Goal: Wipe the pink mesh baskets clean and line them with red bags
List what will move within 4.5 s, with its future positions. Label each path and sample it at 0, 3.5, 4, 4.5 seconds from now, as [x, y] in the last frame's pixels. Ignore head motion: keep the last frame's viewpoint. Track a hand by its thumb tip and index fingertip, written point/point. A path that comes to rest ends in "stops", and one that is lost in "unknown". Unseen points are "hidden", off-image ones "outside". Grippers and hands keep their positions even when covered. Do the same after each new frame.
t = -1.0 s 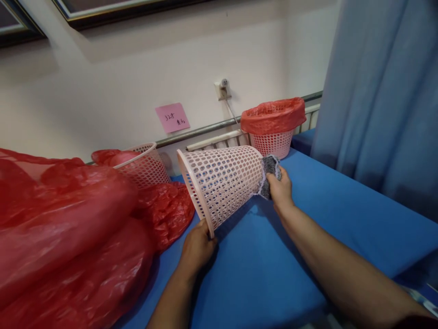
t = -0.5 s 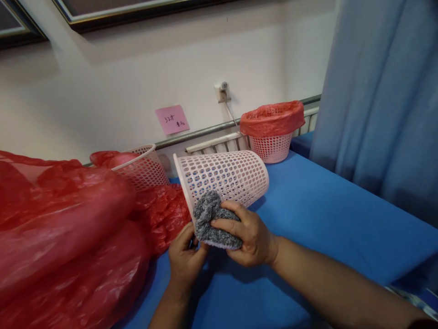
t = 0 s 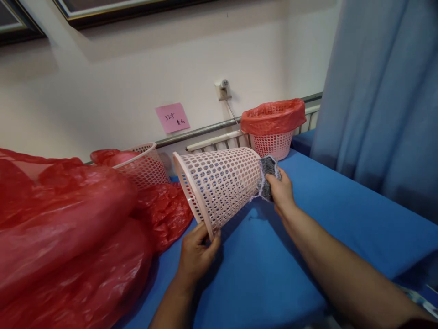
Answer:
gray cleaning cloth: [268, 176] [232, 193] [223, 203] [244, 180]
left hand: [218, 232]/[220, 237] [223, 234]/[229, 225] [215, 226]/[218, 220] [226, 231]/[229, 224]
right hand: [267, 174]/[269, 166] [239, 215]/[232, 190] [234, 224]/[222, 203] [246, 198]/[246, 175]

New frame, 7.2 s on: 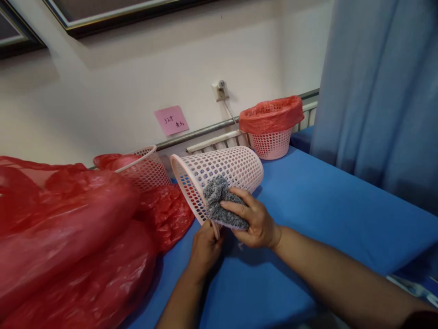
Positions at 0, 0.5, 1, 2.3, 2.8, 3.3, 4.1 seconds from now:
gray cleaning cloth: [224, 203] [249, 173] [218, 217] [260, 179] [219, 217] hidden hidden
right hand: [235, 223]/[223, 202] [250, 187]/[251, 169] [233, 237]/[217, 217] [259, 177]/[260, 168] [232, 238]/[215, 219] unknown

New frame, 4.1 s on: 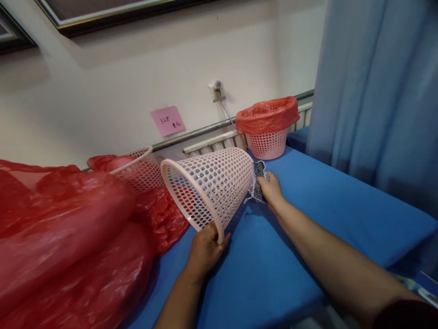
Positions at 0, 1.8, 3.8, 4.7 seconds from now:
pink mesh basket: [209, 188] [217, 186] [220, 182] [215, 186]
gray cleaning cloth: hidden hidden [219, 211] [226, 191]
left hand: [227, 234]/[228, 232] [227, 233]/[233, 224] [226, 235]/[224, 221] [222, 235]/[226, 230]

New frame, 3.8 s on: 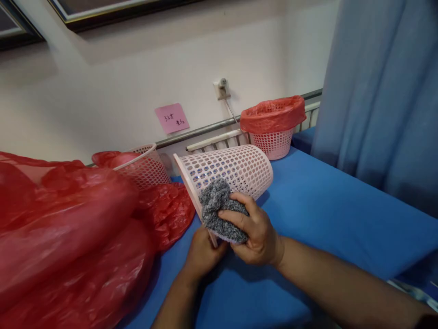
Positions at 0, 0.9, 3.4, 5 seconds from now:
gray cleaning cloth: [223, 211] [230, 191] [230, 195] [227, 204]
left hand: [229, 235]/[227, 221] [224, 235]/[229, 230] unknown
right hand: [231, 239]/[218, 215] [237, 213]/[233, 187] [239, 217]/[231, 194] [236, 233]/[223, 209]

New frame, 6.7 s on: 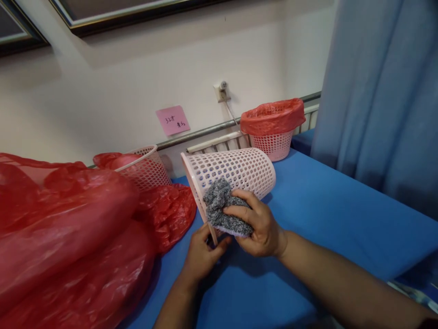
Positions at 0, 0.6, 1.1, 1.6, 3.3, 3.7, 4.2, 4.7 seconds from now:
pink mesh basket: [228, 184] [215, 187] [216, 185] hidden [215, 187] [219, 184] [214, 188] [218, 188]
gray cleaning cloth: [226, 208] [262, 178] [261, 176] [228, 205] [237, 186] [220, 219] [262, 178] [255, 177]
right hand: [238, 235]/[224, 214] [262, 180]/[263, 167] [262, 181]/[262, 168] [237, 232]/[225, 209] [245, 208]/[242, 183] [233, 240]/[217, 222] [262, 179]/[263, 165] [257, 186]/[256, 168]

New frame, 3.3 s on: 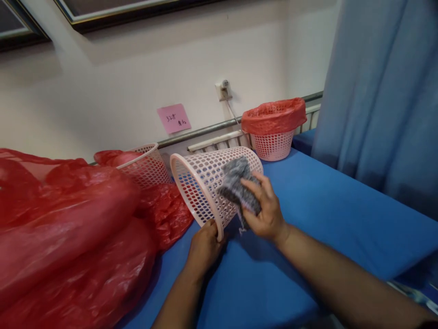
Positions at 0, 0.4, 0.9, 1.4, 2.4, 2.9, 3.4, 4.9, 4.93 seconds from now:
gray cleaning cloth: [239, 185] [221, 216] [263, 177] [256, 175] [247, 177] [222, 220] [253, 174] [231, 203] [230, 204]
left hand: [229, 235]/[232, 225] [220, 229]/[219, 225] [226, 232]/[229, 225] [229, 234]/[234, 227] [230, 238]/[234, 230] [220, 233]/[219, 233] [222, 237]/[222, 245] [235, 243]/[231, 240] [235, 243]/[231, 240]
right hand: [247, 206]/[243, 181] [234, 238]/[218, 220] [263, 178]/[264, 164] [259, 185]/[258, 167] [251, 196]/[248, 175] [236, 239]/[220, 225] [259, 188]/[256, 171] [242, 231]/[228, 208] [242, 232]/[227, 209]

